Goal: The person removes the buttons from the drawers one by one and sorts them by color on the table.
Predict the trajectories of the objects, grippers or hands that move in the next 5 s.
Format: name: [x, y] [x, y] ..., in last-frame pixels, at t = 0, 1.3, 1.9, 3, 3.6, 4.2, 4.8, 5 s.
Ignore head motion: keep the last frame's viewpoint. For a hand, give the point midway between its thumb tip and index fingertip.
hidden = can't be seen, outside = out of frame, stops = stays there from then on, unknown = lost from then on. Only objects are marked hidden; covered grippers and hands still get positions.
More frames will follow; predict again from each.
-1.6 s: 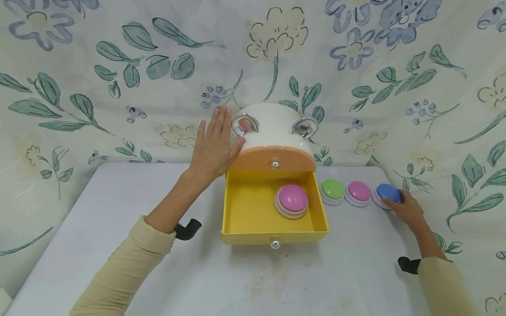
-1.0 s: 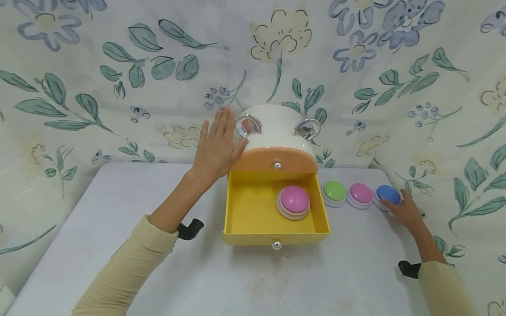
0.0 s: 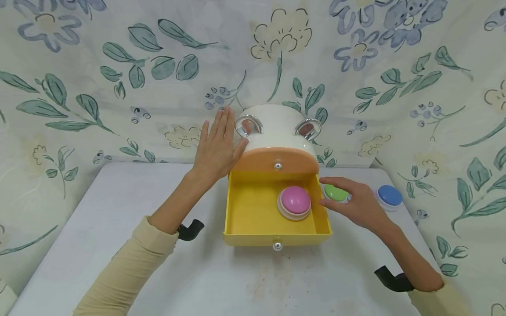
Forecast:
pink button with white base: [295, 202] [294, 203] [306, 194] [379, 204] [374, 219] stops
right hand: [307, 190] [279, 203] [293, 192] [365, 202] [361, 215] [360, 219] [358, 218] [354, 213]

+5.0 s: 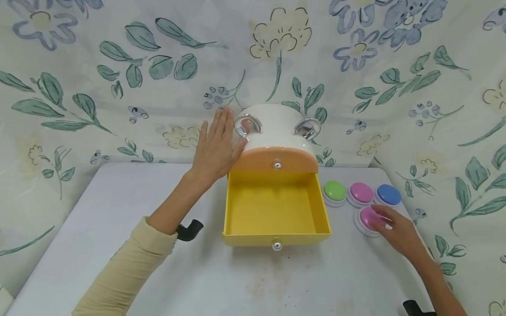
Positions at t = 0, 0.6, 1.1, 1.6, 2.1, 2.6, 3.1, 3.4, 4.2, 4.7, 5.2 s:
yellow drawer with silver knob: [277, 212] [277, 212] [277, 212] [276, 212] [276, 211] [278, 208] [277, 197] [275, 190] [273, 181] stops
right hand: [353, 213] [296, 236] [267, 253] [265, 248] [264, 247] [268, 240] [265, 216] [263, 204] [262, 190] [258, 201] [255, 200]

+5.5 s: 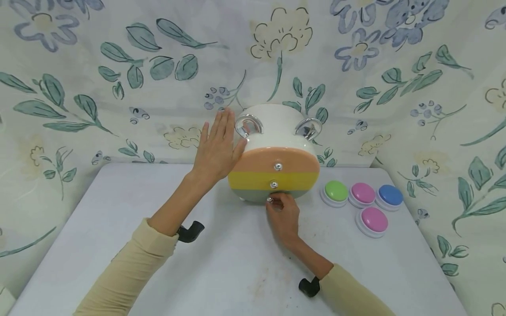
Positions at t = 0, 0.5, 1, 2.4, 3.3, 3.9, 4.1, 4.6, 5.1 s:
gray-green drawer with silver knob: [270, 197] [271, 199] [272, 214] [274, 218] stops
green button with white base: hidden hidden [282, 212] [282, 212] [281, 211] [281, 213] [283, 212] [302, 206] [331, 206]
right hand: [255, 200] [255, 208] [258, 235] [276, 226] [270, 215] [269, 212] [271, 211] [288, 205] [318, 205]

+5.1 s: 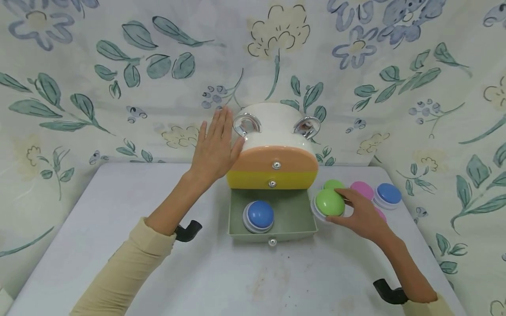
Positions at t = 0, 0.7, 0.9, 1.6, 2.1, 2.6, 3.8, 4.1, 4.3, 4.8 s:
green button with white base: [329, 205] [339, 216] stops
blue button with white base: [259, 215] [259, 215] [259, 215] [259, 215] [259, 215] [259, 215] [264, 215] [277, 212] [290, 211] [339, 204]
right hand: [316, 204] [327, 214] [326, 214] [324, 212] [296, 207] [264, 211] [252, 213] [264, 209] [276, 207] [327, 202]

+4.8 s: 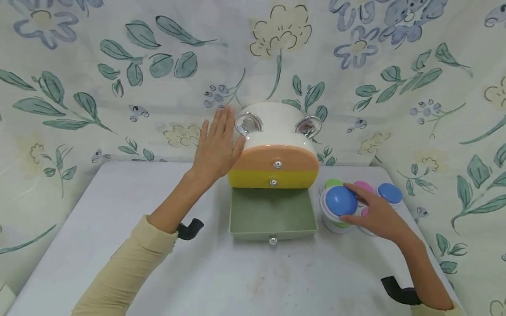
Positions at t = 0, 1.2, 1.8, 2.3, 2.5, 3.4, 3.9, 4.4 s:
blue button with white base: [340, 203] [404, 216] [402, 220] stops
right hand: [327, 201] [393, 211] [390, 216] [393, 213] [395, 209] [303, 236] [265, 245] [261, 242]

